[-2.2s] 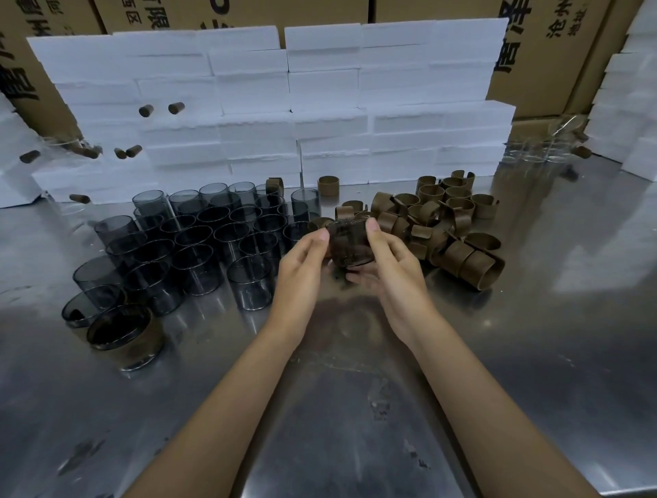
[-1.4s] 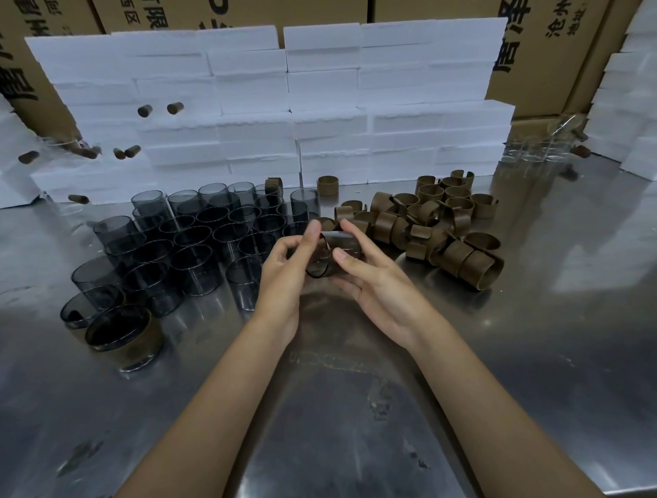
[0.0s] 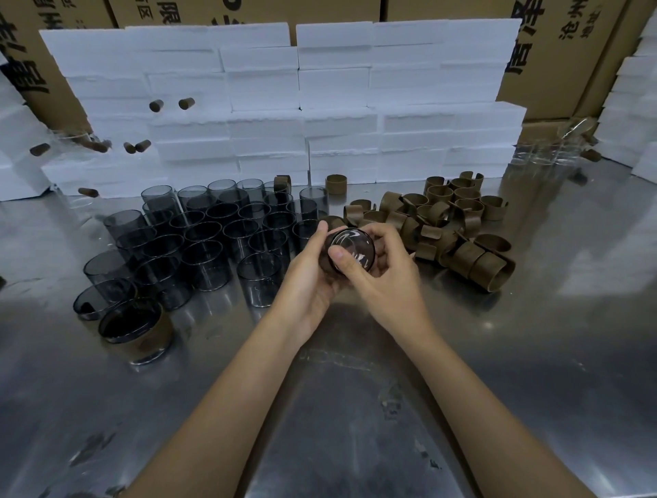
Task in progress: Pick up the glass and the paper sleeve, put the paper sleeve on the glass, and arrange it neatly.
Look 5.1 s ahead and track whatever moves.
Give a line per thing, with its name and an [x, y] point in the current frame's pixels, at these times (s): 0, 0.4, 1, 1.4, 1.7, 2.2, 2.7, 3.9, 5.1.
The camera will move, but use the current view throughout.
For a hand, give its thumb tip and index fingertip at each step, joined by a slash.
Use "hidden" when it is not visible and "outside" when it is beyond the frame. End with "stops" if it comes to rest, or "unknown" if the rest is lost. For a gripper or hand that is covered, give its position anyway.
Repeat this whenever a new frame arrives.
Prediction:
smoky glass cup: [349, 252] [355, 255] [261, 198] [273, 205] [301, 228] [332, 242] [353, 243] [360, 293] [372, 245]
brown paper sleeve: hidden hidden [356, 243] [356, 242] [359, 233] [358, 244] [367, 246] [360, 289] [376, 246]
left hand: [325, 226]/[351, 235] [361, 234]/[374, 242] [254, 184]/[262, 182] [266, 190]/[270, 184] [325, 214]/[309, 205] [360, 234]/[343, 221] [376, 232]/[359, 221] [336, 240]/[359, 263] [368, 239]/[372, 239]
right hand: [333, 248]/[353, 234] [367, 233]/[367, 251] [312, 280]/[315, 257] [350, 247]/[366, 239] [373, 222]/[353, 213] [365, 232]/[356, 215] [382, 213]/[352, 224] [355, 251]/[351, 257] [391, 225]/[371, 222]

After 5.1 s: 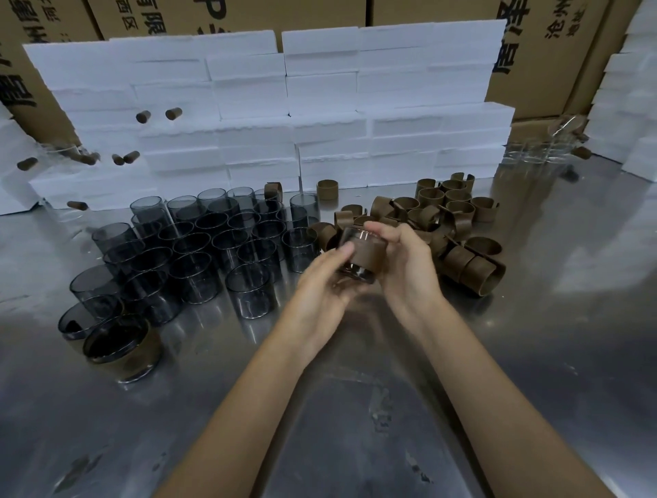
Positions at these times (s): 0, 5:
smoky glass cup: [360, 254] [138, 347]
brown paper sleeve: [363, 255] [144, 361]
smoky glass cup: [250, 291] [346, 253]
left hand: [355, 248]/[361, 247] [324, 251]/[325, 251]
right hand: [379, 232]/[359, 230] [359, 226]/[355, 234]

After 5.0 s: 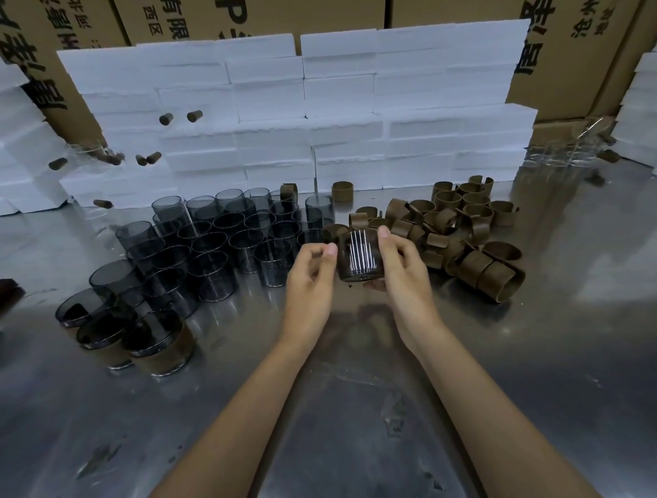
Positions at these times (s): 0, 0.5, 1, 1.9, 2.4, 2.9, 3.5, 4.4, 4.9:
smoky glass cup: [360, 255] [360, 256] [360, 255] [347, 261] [362, 267] [347, 269] [364, 263] [338, 269] [333, 266]
right hand: [375, 229]/[370, 236] [386, 234]/[352, 252] [350, 237]/[358, 241] [338, 249]/[337, 244] [392, 230]/[356, 234] [367, 242]/[335, 255] [388, 244]/[359, 241] [374, 248]/[361, 252] [380, 233]/[358, 244]

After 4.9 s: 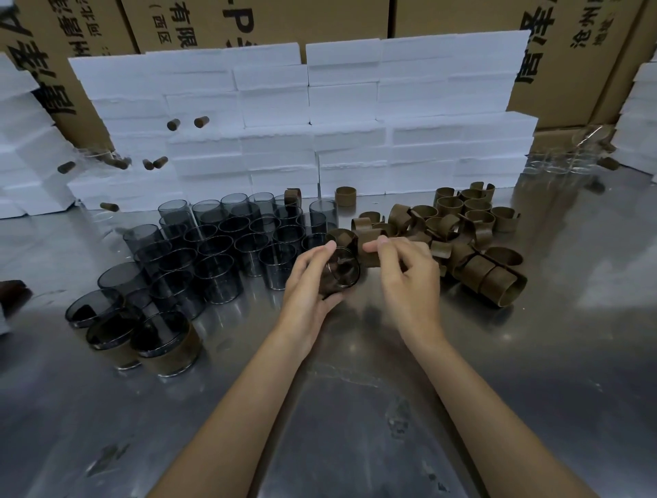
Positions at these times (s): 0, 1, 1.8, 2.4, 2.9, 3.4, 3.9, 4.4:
smoky glass cup: [338, 270] [347, 271] [375, 279] [359, 285] [369, 302] [365, 314] [376, 303] [345, 258]
brown paper sleeve: [371, 246] [386, 245] [388, 275] [361, 281] [369, 301] [366, 303] [375, 290] [346, 259]
left hand: [336, 246]/[337, 249] [349, 250]/[353, 254] [384, 284]/[380, 260] [339, 251]/[356, 259] [360, 261]/[372, 267] [357, 262]/[368, 275] [371, 249]/[379, 275] [328, 251]/[354, 247]
right hand: [384, 238]/[362, 248] [372, 236]/[375, 230] [404, 228]/[366, 254] [380, 245]/[360, 263] [381, 255]/[387, 281] [361, 252]/[357, 274] [389, 232]/[378, 265] [372, 251]/[368, 230]

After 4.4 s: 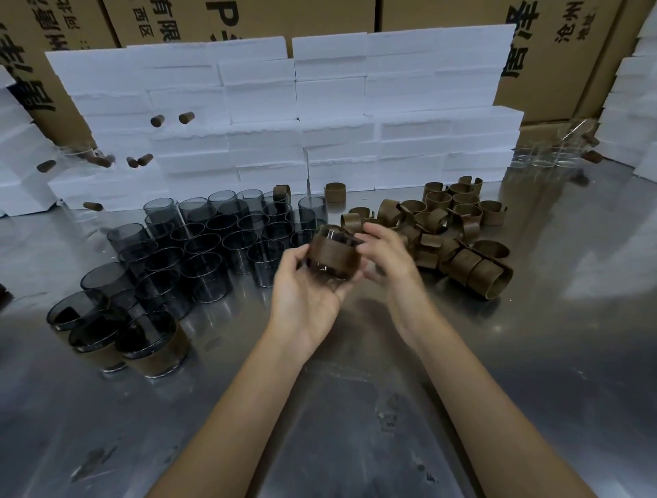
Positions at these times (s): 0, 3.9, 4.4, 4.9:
smoky glass cup: [334, 254] [133, 336] stops
brown paper sleeve: [334, 255] [138, 349] stops
smoky glass cup: [109, 285] [362, 266] [355, 268] [349, 262]
right hand: [359, 246]/[357, 226] [391, 238]/[366, 265] [358, 227]/[329, 253] [367, 237]/[359, 252]

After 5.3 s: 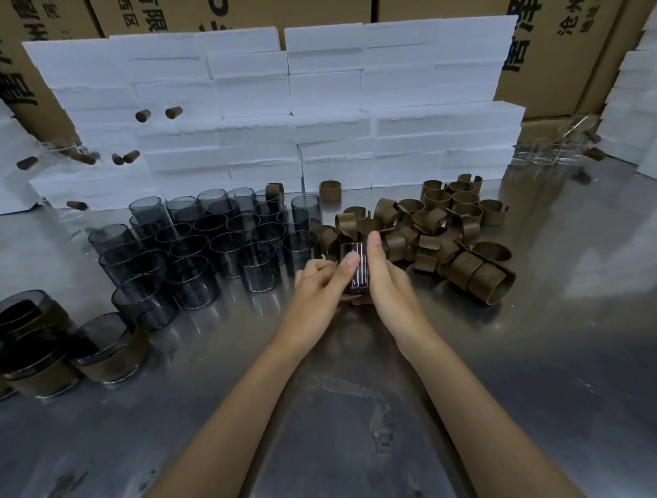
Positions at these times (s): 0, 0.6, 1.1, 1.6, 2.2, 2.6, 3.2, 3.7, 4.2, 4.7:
smoky glass cup: [352, 267] [344, 264] [334, 248] [327, 265] [347, 266] [343, 271] [337, 269] [334, 269] [332, 272] [346, 277]
brown paper sleeve: [396, 244] [396, 244] [396, 244] [396, 244] [396, 244] [396, 244] [389, 255] [357, 258] [351, 261] [358, 273]
left hand: [358, 256]/[365, 259] [335, 242]/[352, 257] [350, 264]/[337, 236] [306, 239]/[320, 251] [331, 247]/[347, 248] [339, 253]/[346, 252] [338, 261]/[335, 247] [341, 246]/[341, 246] [353, 264]/[341, 244] [363, 278]/[358, 251]
right hand: [370, 231]/[337, 261] [348, 245]/[353, 248] [358, 245]/[335, 249] [333, 263]/[330, 252] [345, 247]/[350, 251] [358, 250]/[366, 270] [385, 257]/[392, 245] [364, 263]/[353, 254] [371, 257]/[371, 256] [361, 224]/[338, 244]

